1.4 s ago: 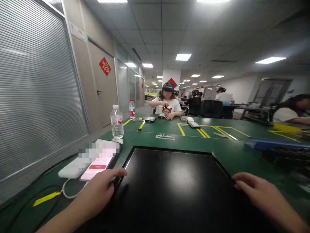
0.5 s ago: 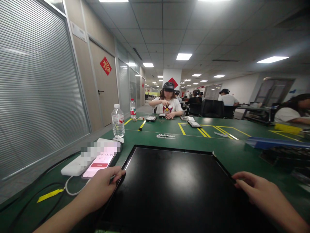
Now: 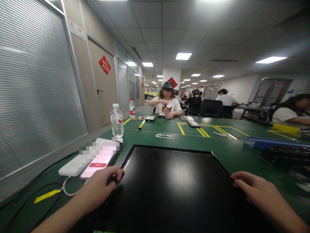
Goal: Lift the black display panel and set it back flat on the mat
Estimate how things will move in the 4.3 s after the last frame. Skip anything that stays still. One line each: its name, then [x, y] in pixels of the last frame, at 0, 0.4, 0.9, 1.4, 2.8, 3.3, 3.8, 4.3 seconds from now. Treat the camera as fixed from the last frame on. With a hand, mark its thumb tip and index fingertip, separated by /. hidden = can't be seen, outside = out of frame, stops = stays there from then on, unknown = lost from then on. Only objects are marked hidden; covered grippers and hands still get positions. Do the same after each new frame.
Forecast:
black display panel: [173, 187] [173, 187] [173, 187] [173, 187] [172, 180] stops
left hand: [113, 184]/[117, 182] [113, 182]/[123, 172] [112, 181]/[123, 173] [115, 180]/[124, 170] [124, 169]/[122, 161] [125, 165]/[124, 159] [129, 174]/[127, 164] [129, 172]/[129, 160]

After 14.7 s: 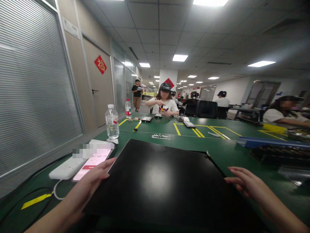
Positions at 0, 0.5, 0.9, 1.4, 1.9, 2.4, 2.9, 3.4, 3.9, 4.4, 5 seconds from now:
black display panel: [165, 181] [164, 182] [165, 180] [166, 183] [166, 185] [167, 186] [167, 186] [167, 186] [167, 186] [168, 189] [170, 189]
left hand: [113, 175]/[116, 159] [117, 172]/[117, 159] [120, 172]/[117, 157] [122, 174]/[120, 158] [122, 177]/[124, 163] [124, 175]/[124, 166] [124, 176]/[123, 167] [125, 176]/[123, 167] [122, 170]/[121, 164] [123, 178]/[121, 171] [120, 182]/[123, 173]
right hand: [230, 168]/[228, 169] [230, 167]/[228, 170] [231, 169]/[228, 169] [228, 169]/[227, 171] [227, 174]/[226, 176] [226, 177]/[224, 178] [225, 173]/[224, 176] [223, 171]/[224, 176] [226, 173]/[225, 176] [226, 173]/[225, 175] unknown

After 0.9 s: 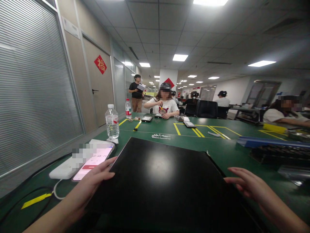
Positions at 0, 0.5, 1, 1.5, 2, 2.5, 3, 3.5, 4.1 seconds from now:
black display panel: [165, 180] [166, 183] [166, 185] [167, 186] [167, 186] [167, 186] [167, 185] [168, 188] [170, 188]
left hand: [120, 172]/[117, 157] [122, 173]/[119, 158] [122, 177]/[124, 163] [124, 175]/[124, 166] [124, 175]/[123, 167] [125, 175]/[123, 166] [122, 170]/[121, 164] [123, 178]/[121, 171] [120, 181]/[123, 173]
right hand: [231, 168]/[228, 169] [228, 169]/[227, 171] [227, 174]/[226, 175] [226, 177]/[224, 178] [225, 173]/[224, 176] [223, 171]/[224, 176] [226, 173]/[225, 176] [226, 173]/[225, 175] unknown

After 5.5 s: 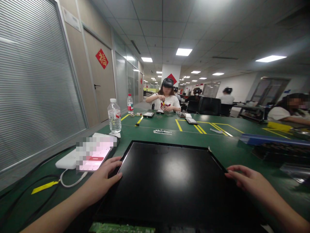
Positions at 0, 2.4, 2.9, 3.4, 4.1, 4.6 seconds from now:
left hand: [123, 171]/[125, 165] [120, 180]/[126, 170] [119, 171]/[124, 162] [114, 171]/[124, 160] [119, 165]/[121, 154] [119, 162]/[118, 156]

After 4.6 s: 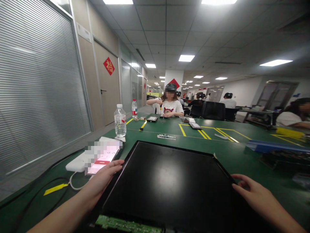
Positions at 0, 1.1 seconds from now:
left hand: [125, 167]/[124, 161] [130, 165]/[132, 164]
right hand: [234, 182]/[231, 179] [230, 176]/[228, 179]

